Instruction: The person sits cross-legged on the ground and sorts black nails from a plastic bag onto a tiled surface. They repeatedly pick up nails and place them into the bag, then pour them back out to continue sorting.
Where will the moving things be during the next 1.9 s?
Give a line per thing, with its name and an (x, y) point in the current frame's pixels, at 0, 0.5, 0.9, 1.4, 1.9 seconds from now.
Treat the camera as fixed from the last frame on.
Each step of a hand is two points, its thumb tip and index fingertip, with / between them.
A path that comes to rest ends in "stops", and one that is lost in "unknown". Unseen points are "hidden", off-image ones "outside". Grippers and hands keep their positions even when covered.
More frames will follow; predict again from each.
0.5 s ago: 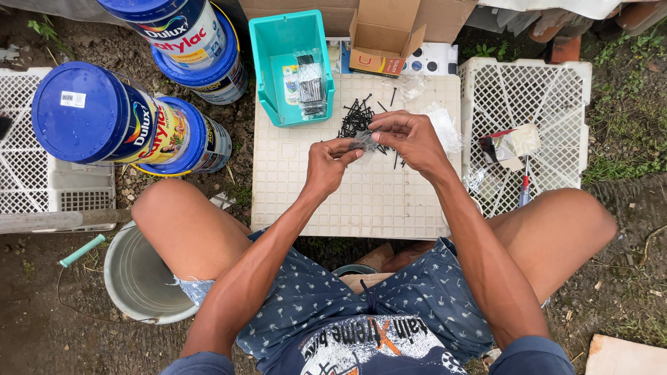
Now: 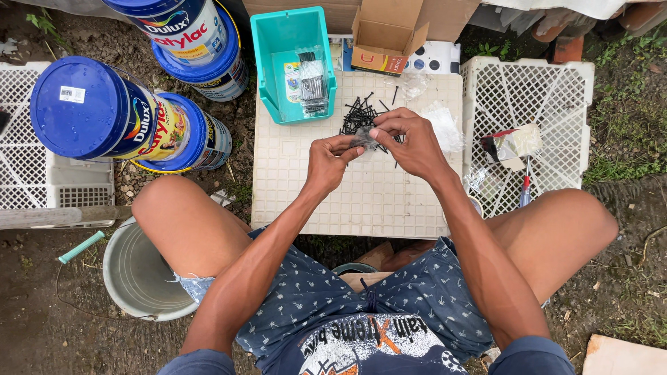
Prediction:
right hand: (372, 133)/(372, 134) (365, 140)/(367, 136) (378, 146)/(372, 125) stops

